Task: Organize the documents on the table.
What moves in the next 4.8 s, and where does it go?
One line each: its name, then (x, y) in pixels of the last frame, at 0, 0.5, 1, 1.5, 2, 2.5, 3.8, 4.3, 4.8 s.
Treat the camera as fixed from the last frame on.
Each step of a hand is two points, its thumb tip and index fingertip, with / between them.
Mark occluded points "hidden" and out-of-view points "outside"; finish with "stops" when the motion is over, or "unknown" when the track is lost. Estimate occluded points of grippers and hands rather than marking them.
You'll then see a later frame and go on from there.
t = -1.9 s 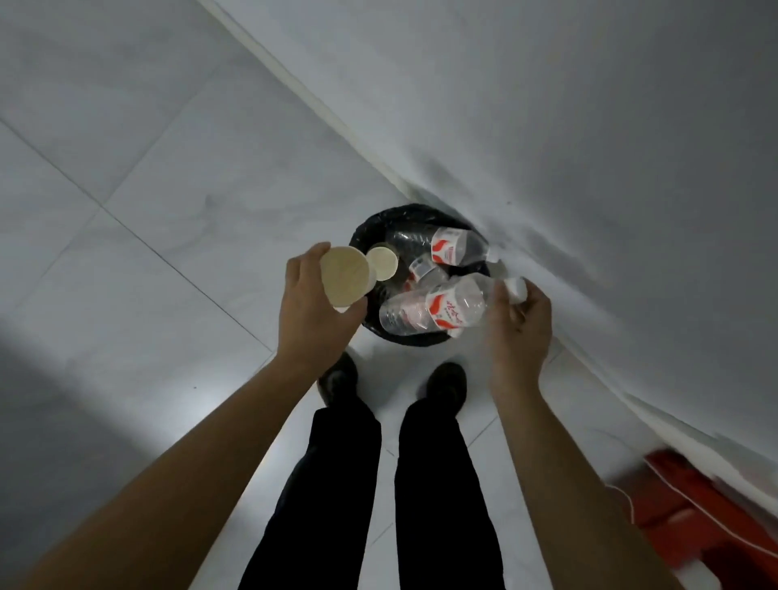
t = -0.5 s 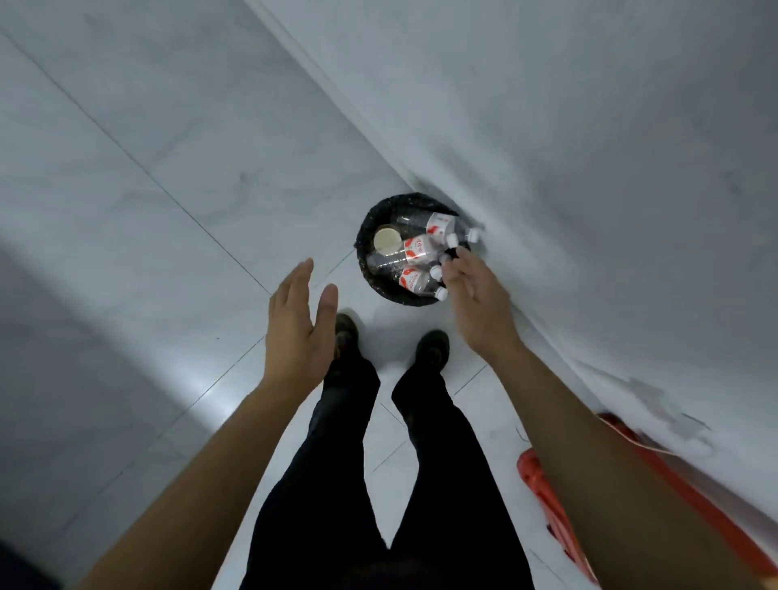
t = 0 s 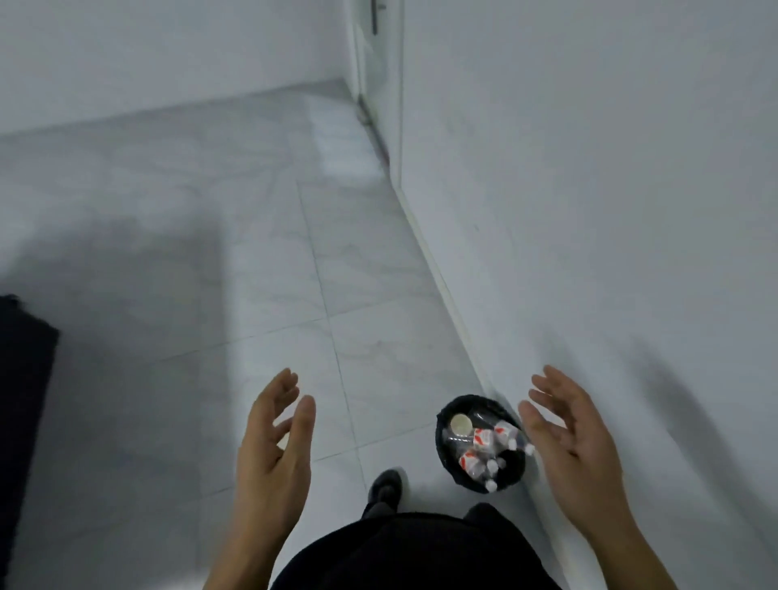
left hand: (305, 402)/(295, 371) outside unknown
right hand: (527, 413)/(538, 370) outside outside unknown

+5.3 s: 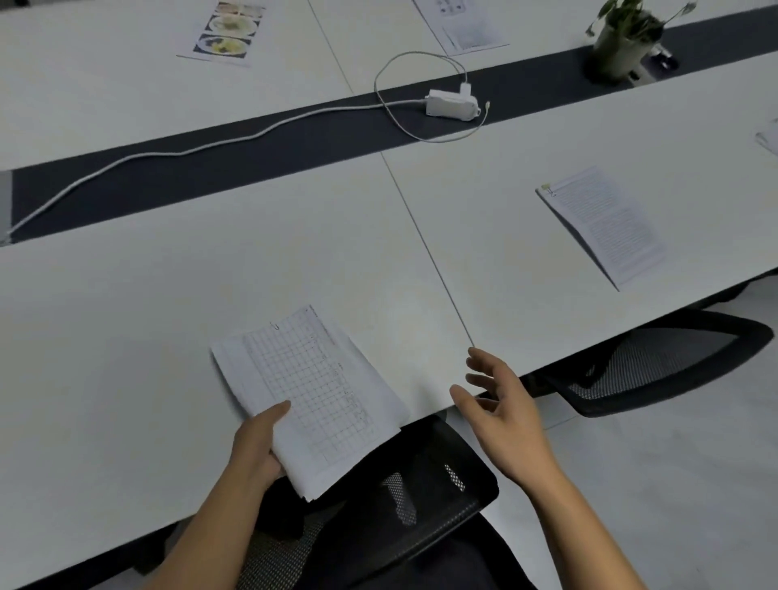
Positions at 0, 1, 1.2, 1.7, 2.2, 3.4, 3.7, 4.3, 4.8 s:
document with printed grid: (310, 395) (422, 278) (460, 274) (555, 259) (578, 245) (580, 360) (644, 389) hidden hidden
text document with yellow binder clip: (603, 226) (603, 226) (603, 226) (583, 231) (598, 236) (606, 265) (655, 290) outside outside
left hand: (299, 405)/(293, 405) (411, 316)/(397, 301) (455, 303)/(435, 287) (549, 282)/(530, 270) (573, 265)/(551, 256) (583, 205)/(600, 225) (680, 253)/(681, 250) outside outside
right hand: (456, 389)/(470, 349) (597, 319)/(614, 296) (604, 271)/(625, 260) (625, 218)/(657, 212) (629, 227)/(655, 230) (711, 268)/(696, 251) (759, 297)/(746, 280) outside outside

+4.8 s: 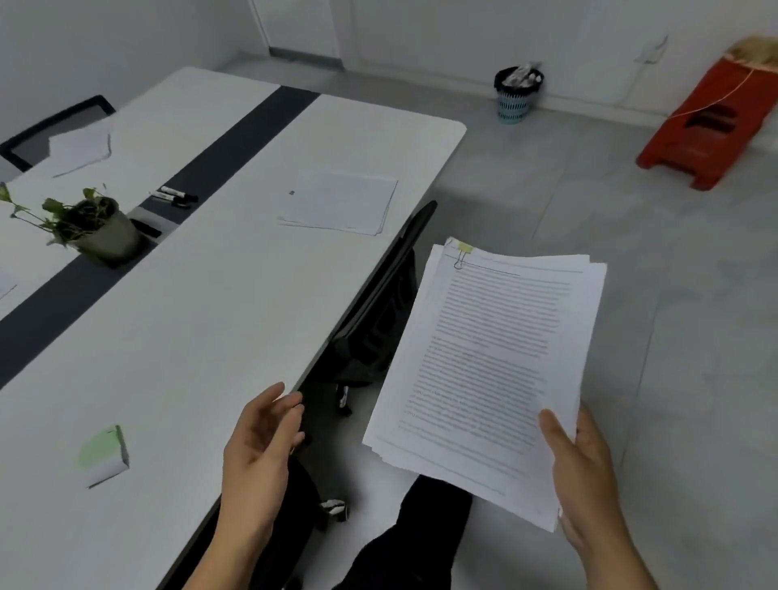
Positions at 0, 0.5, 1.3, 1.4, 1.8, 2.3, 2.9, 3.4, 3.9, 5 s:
text document with yellow binder clip: (489, 375) (604, 121) (476, 4) (457, 11) (387, 13) (329, 67) (338, 114) (388, 130) (394, 136) (398, 135)
left hand: (296, 412)/(289, 386) (453, 160)/(449, 147) (437, 61)/(425, 56) (423, 62)/(413, 59) (380, 56)/(369, 58) (364, 71)/(358, 84) (359, 87)/(362, 107) (406, 113)/(416, 125) (408, 121)/(424, 139) (442, 77)/(442, 86)
right hand: (544, 411)/(538, 389) (647, 136)/(646, 126) outside (481, 2)/outside outside (326, 52)/(319, 55) (328, 102)/(315, 112) (373, 113)/(358, 127) (380, 115)/(365, 129) (361, 68)/(350, 77)

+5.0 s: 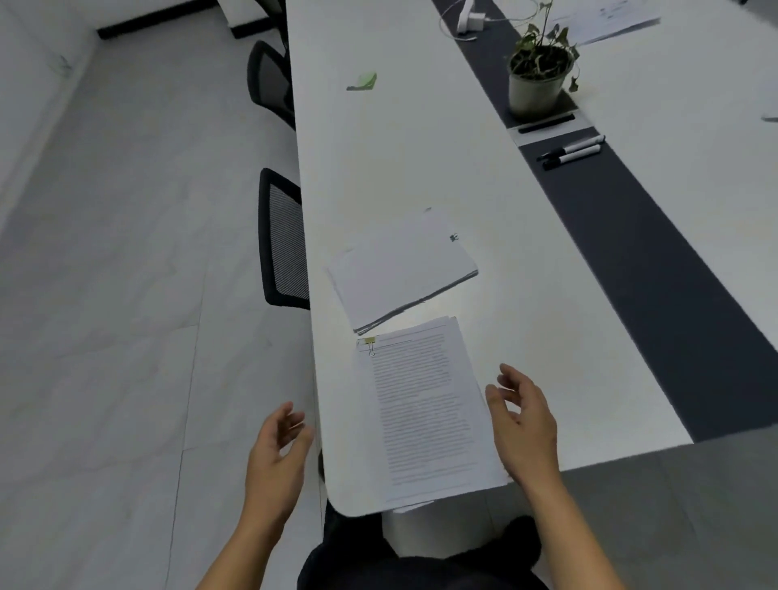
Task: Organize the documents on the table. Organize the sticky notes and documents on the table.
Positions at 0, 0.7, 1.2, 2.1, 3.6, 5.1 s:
blank document with teal binder clip: (402, 269) (402, 269) (395, 273) (375, 276) (413, 407) (413, 407)
left hand: (307, 428)/(293, 402) (241, 280)/(252, 264) (313, 251)/(318, 227) (363, 215)/(367, 216) (303, 272)/(319, 260) (246, 48)/(252, 41)
right hand: (493, 387)/(501, 365) (342, 333)/(365, 324) (364, 306)/(400, 315) (354, 289)/(373, 294) (368, 387)/(403, 392) (300, 52)/(314, 45)

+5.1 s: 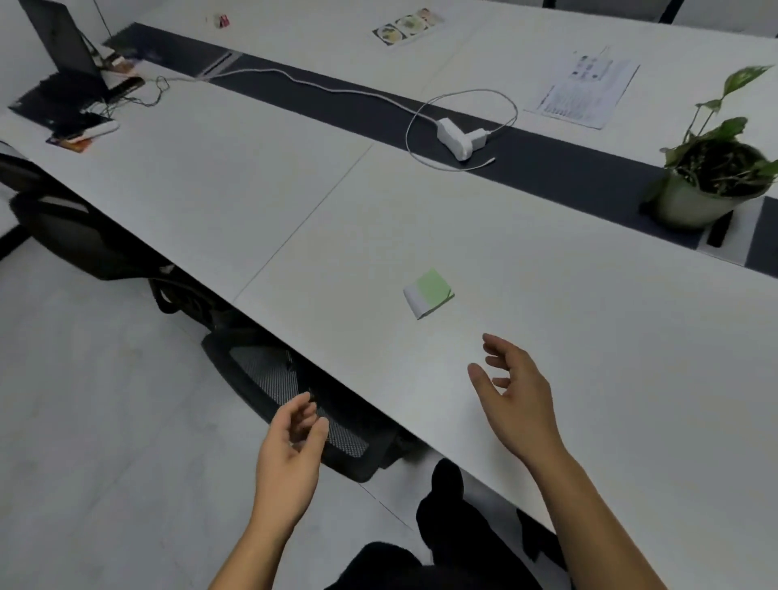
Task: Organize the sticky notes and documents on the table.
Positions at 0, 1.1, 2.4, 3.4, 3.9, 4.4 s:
green and white sticky note pad: (428, 293) (411, 310) hidden hidden hidden outside
left hand: (322, 419)/(313, 393) (329, 350)/(334, 332) outside unknown
right hand: (475, 366)/(482, 336) (411, 315)/(423, 317) unknown

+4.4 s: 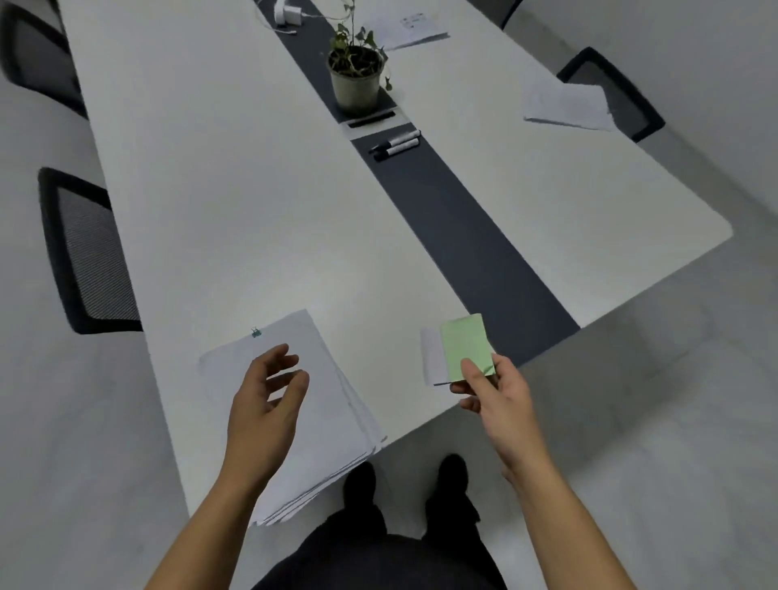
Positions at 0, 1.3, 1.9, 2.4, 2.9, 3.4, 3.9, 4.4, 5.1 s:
green and white sticky note pad: (457, 350) (372, 368) (370, 346) (370, 346) hidden hidden hidden hidden hidden
left hand: (300, 371)/(287, 343) (300, 464)/(280, 452) (289, 457)/(266, 445) (411, 351)/(409, 327) (745, 333)/(757, 311) outside outside outside outside
right hand: (466, 362)/(464, 355) (380, 389)/(389, 369) (383, 358)/(383, 322) (578, 395)/(581, 372) outside outside outside outside outside

